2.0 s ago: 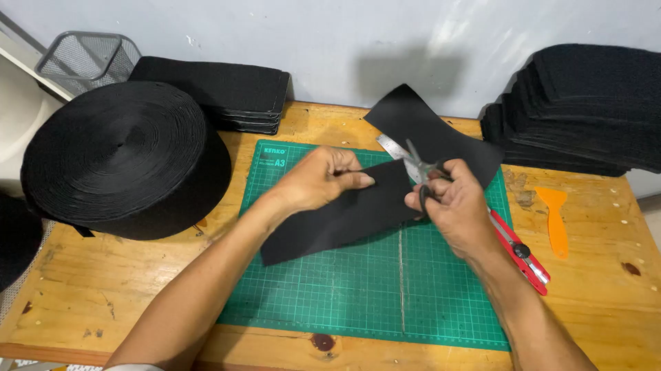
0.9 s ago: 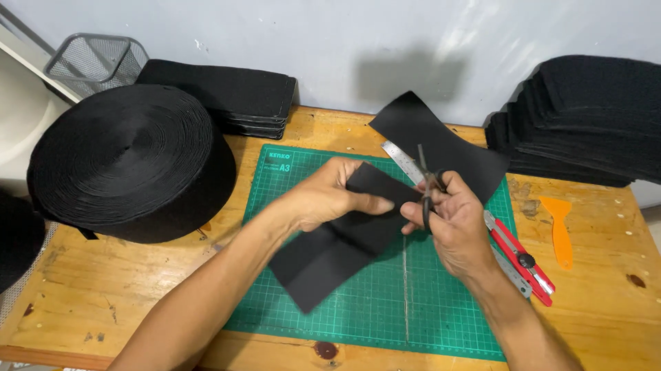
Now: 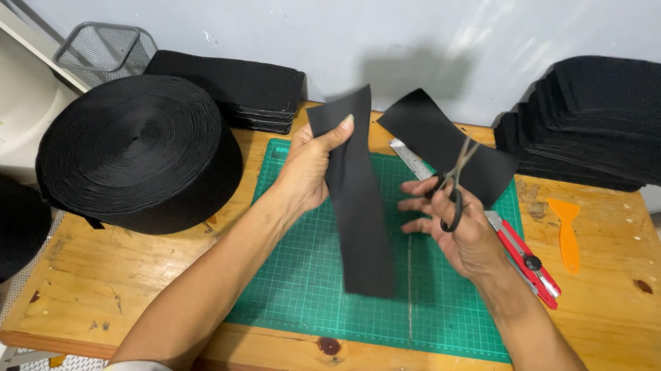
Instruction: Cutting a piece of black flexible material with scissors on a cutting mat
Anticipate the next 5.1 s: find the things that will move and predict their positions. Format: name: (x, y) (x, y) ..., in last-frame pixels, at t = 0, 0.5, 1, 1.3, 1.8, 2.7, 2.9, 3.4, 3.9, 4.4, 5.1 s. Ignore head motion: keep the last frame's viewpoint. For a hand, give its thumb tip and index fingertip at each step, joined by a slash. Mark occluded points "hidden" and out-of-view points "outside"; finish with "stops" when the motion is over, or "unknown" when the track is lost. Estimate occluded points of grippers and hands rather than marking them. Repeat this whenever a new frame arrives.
black rectangular fabric piece: (356, 194) (355, 219) (342, 227) (337, 228) (352, 227) (355, 231) (357, 233) (361, 235) stops
black-handled scissors: (454, 180) (423, 198) (409, 208) (412, 207) (415, 205) (412, 202) (411, 203) (413, 203) (410, 204) (420, 199) (414, 204)
left hand: (354, 121)/(352, 122) (388, 167)/(378, 151) (394, 163)/(383, 156) (393, 160)/(384, 159) (392, 161)/(390, 153) (397, 164)/(396, 152) (398, 167)/(398, 155) (401, 168)/(401, 156) (401, 168)/(401, 157) (407, 172)/(403, 157) (408, 169)/(402, 151)
right hand: (435, 190)/(419, 191) (394, 214)/(405, 223) (389, 225)/(405, 238) (394, 219)/(410, 237) (397, 215)/(411, 234) (392, 220)/(410, 236) (392, 220)/(412, 238) (393, 218)/(414, 236) (390, 219)/(411, 236) (398, 214)/(419, 232) (391, 220)/(409, 235)

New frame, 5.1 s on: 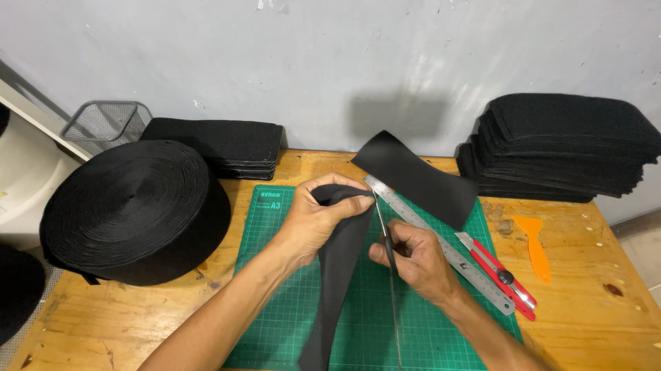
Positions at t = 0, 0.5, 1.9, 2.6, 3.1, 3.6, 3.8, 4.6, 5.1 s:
black rectangular fabric piece: (339, 266) (349, 270) (356, 277) (357, 276) (352, 274) (349, 275) (342, 274) (319, 276) (308, 274)
left hand: (372, 201)/(366, 186) (374, 202)/(366, 197) (375, 203)/(368, 197) (376, 202)/(370, 198) (373, 203)/(369, 197) (376, 206)/(370, 201) (375, 206)/(368, 199) (363, 208)/(361, 186) (359, 211)/(354, 188)
right hand: (366, 249)/(385, 262) (364, 247)/(375, 261) (367, 244)/(369, 255) (368, 245)/(361, 247) (368, 246)/(380, 265) (369, 244)/(379, 262) (369, 246)/(371, 259) (358, 250)/(370, 270) (355, 255)/(372, 274)

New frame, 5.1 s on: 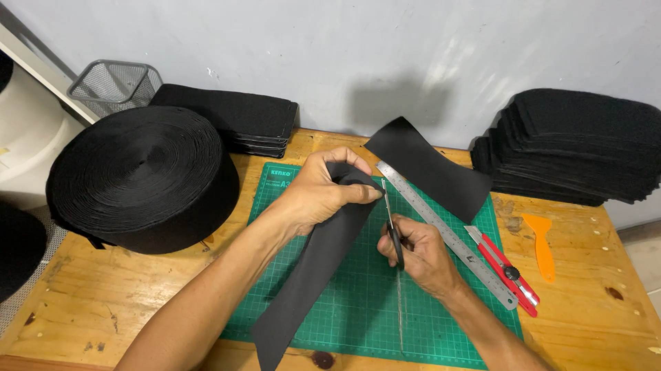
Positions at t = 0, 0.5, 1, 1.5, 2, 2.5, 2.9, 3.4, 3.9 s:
black rectangular fabric piece: (320, 256) (315, 255) (306, 255) (301, 255) (300, 255) (306, 248) (318, 255) (327, 256) (333, 258)
left hand: (377, 196)/(374, 173) (374, 195)/(370, 172) (370, 196)/(366, 174) (364, 198)/(362, 177) (365, 198)/(364, 177) (363, 186)/(359, 166) (375, 192)/(368, 173) (377, 189)/(370, 172) (380, 187)/(371, 171)

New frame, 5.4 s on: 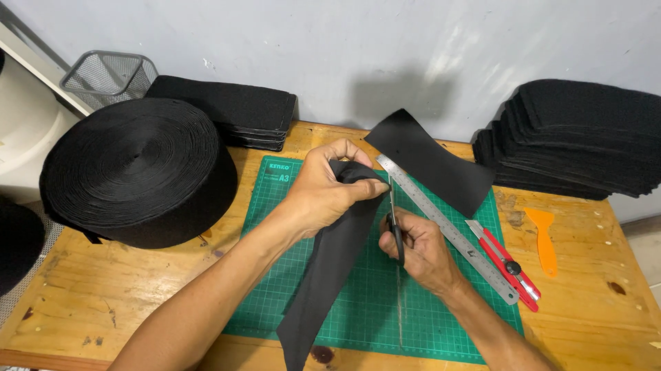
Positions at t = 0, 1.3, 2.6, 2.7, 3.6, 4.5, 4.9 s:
black rectangular fabric piece: (333, 254) (317, 255) (304, 252) (303, 252) (299, 250) (347, 246) (361, 250)
black-handled scissors: (393, 220) (390, 223) (385, 226) (384, 226) (382, 228) (412, 204) (414, 200)
left hand: (381, 185)/(373, 167) (373, 189)/(369, 170) (362, 192)/(358, 173) (364, 193)/(360, 173) (358, 194)/(357, 175) (376, 172)/(365, 155) (382, 171)/(371, 161)
right hand: (371, 235)/(378, 246) (369, 240)/(380, 254) (366, 244)/(389, 262) (366, 245)/(387, 265) (363, 245)/(383, 266) (395, 214)/(395, 236) (395, 208)/(391, 223)

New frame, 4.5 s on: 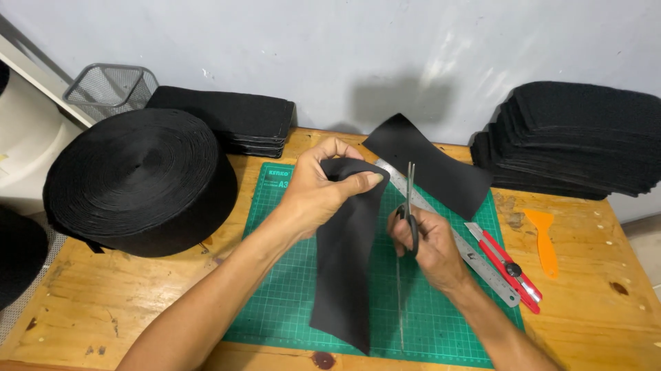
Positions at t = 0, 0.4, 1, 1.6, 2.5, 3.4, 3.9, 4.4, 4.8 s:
black rectangular fabric piece: (346, 250) (359, 254) (340, 258) (333, 224) (364, 181) (328, 175) (305, 155) (277, 129) (285, 124)
black-handled scissors: (409, 208) (411, 204) (441, 191) (468, 183) (458, 186) (423, 200) (422, 200) (401, 215) (401, 218)
left hand: (372, 177)/(361, 160) (379, 176)/(367, 166) (395, 199)/(388, 192) (362, 159)/(354, 161) (418, 223)/(399, 219) (405, 209)/(397, 200) (394, 207)/(377, 186) (369, 183)/(352, 159) (376, 181)/(363, 160)
right hand: (392, 218)/(394, 239) (393, 212)/(389, 227) (410, 206)/(431, 192) (434, 190)/(451, 182) (425, 195)/(447, 191) (395, 215)/(419, 198) (396, 212)/(408, 201) (382, 229)/(396, 247) (380, 229)/(397, 250)

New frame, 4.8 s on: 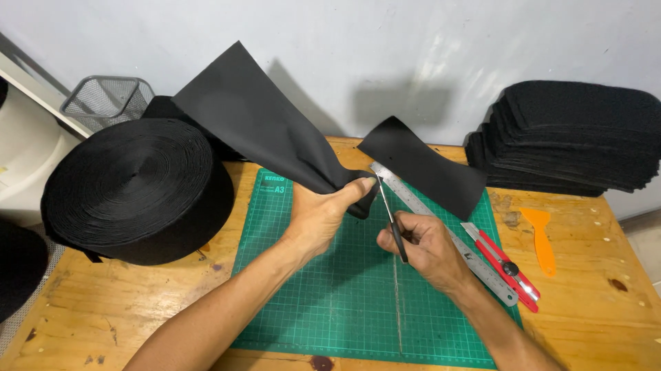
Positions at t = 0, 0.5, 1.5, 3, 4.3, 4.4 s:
black rectangular fabric piece: (277, 130) (278, 130) (282, 126) (283, 148) stops
left hand: (369, 184)/(355, 163) (367, 186)/(353, 167) (365, 189)/(352, 166) (384, 191)/(375, 193) (390, 190)/(375, 185) (390, 192)/(376, 184)
right hand: (373, 231)/(391, 252) (373, 231)/(391, 252) (371, 232)/(386, 252) (374, 238)/(361, 230) (370, 230)/(380, 255) (368, 230)/(378, 255)

